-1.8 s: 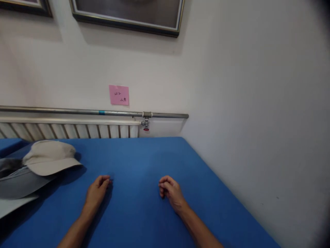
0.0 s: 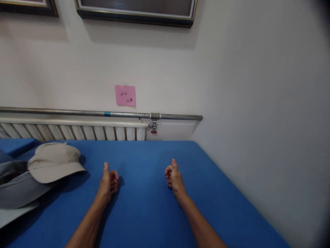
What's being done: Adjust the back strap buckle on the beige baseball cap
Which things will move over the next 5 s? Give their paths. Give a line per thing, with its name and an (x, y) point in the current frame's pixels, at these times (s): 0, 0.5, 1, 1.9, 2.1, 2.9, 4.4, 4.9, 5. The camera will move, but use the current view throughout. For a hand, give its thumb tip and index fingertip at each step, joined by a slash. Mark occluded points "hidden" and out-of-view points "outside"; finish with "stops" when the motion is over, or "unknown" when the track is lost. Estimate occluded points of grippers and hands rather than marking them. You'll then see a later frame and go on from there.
beige baseball cap: (55, 162) (55, 162) (56, 160) (134, 212) (133, 213) (150, 214) (137, 224) (132, 226) (132, 226)
left hand: (107, 161)/(115, 178) (104, 161)/(114, 174) (61, 173)/(69, 172) (113, 180)/(111, 173) (118, 189)/(112, 178) (136, 212)/(139, 190) (115, 220)/(116, 220) (120, 227)/(123, 224) (121, 229)/(125, 223)
right hand: (173, 158)/(167, 174) (171, 159)/(166, 172) (170, 160)/(166, 168) (160, 204)/(158, 185) (158, 209)/(155, 195) (168, 229)/(158, 230) outside (153, 222)/(148, 229) (148, 231)/(144, 234)

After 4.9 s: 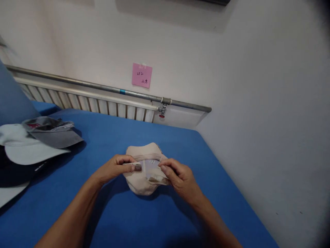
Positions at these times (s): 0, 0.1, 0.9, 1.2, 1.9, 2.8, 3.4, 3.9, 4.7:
beige baseball cap: (145, 169) (145, 169) (148, 166) (150, 167) stops
left hand: (137, 168)/(138, 168) (137, 169)/(139, 168) (138, 166)/(138, 169) (140, 169)/(140, 172) (143, 173)/(142, 174) (144, 172)/(141, 175) (144, 171)/(143, 173) (143, 169)/(141, 168) (145, 176)/(144, 166)
right hand: (163, 166)/(158, 170) (158, 171)/(155, 173) (159, 171)/(156, 169) (152, 175)/(152, 180) (150, 177)/(151, 182) (150, 175)/(151, 181) (152, 174)/(151, 179) (150, 173)/(151, 178) (153, 173)/(153, 178)

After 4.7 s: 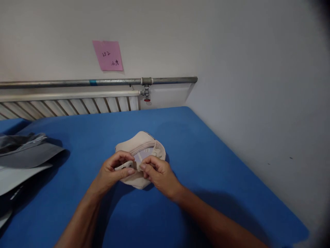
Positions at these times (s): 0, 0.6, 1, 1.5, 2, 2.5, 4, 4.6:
left hand: (134, 170)/(132, 160) (133, 167)/(134, 160) (133, 166)/(135, 160) (133, 175)/(136, 162) (132, 169)/(134, 162) (132, 169)/(135, 163) (143, 177)/(143, 165) (139, 170)/(140, 175)
right hand: (141, 164)/(143, 170) (143, 162)/(146, 167) (143, 165)/(146, 168) (142, 167)/(145, 169) (142, 169)/(143, 171) (141, 170)/(142, 173) (143, 163)/(149, 168) (150, 155)/(146, 160)

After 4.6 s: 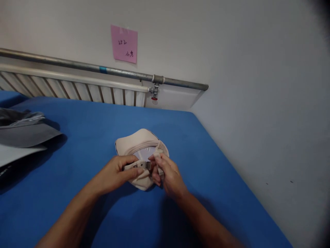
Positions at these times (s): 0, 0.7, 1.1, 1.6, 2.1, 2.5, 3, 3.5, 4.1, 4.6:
beige baseball cap: (141, 157) (143, 160) (145, 161) stops
left hand: (144, 170)/(143, 174) (132, 164)/(133, 166) (136, 166)/(130, 172) (133, 167)/(126, 173) (134, 170)/(130, 175) (137, 169)/(133, 173) (138, 164)/(133, 163) (138, 169)/(135, 164) (139, 168)/(137, 159) (139, 166)/(137, 159)
right hand: (156, 156)/(150, 160) (150, 163)/(150, 164) (147, 167)/(148, 170) (145, 168)/(148, 171) (145, 171)/(147, 175) (146, 170)/(147, 173) (146, 167)/(148, 170) (146, 167)/(149, 169) stops

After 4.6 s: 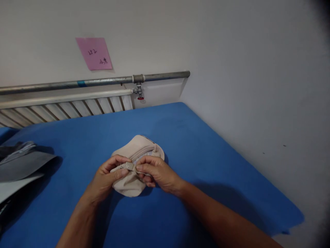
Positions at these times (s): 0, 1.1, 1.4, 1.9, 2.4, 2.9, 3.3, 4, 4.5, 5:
beige baseball cap: (136, 163) (138, 162) (142, 156) (143, 154) (143, 154) (141, 155) (138, 159) (135, 162) (138, 165) (136, 170)
left hand: (128, 169)/(127, 163) (122, 163)/(124, 160) (118, 160)/(121, 155) (118, 159)/(121, 153) (119, 158)/(120, 155) (126, 153)/(129, 153) (120, 156)/(132, 151) (133, 181)/(136, 170) (131, 179)/(130, 177) (130, 175)/(133, 181)
right hand: (136, 168)/(139, 169) (138, 166)/(140, 171) (139, 181)/(137, 186) (138, 180)/(137, 184) (142, 169)/(139, 173) (146, 153)/(145, 159) (142, 156)/(145, 160) (147, 154)/(150, 156) (141, 175)/(145, 175) (135, 176)/(134, 170)

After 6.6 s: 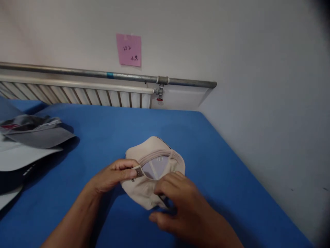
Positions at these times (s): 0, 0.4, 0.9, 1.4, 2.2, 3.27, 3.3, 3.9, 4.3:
left hand: (138, 172)/(139, 176) (136, 174)/(139, 178) (139, 176)/(137, 183) (141, 176)/(138, 184) (137, 181)/(138, 182) (139, 177)/(139, 184) stops
right hand: (154, 213)/(159, 205) (159, 194)/(157, 197) (143, 170)/(150, 171) (143, 174)/(152, 174) (148, 169)/(153, 173) (148, 176)/(153, 179) (148, 176)/(153, 179) (150, 178)/(153, 178) (148, 178)/(150, 178)

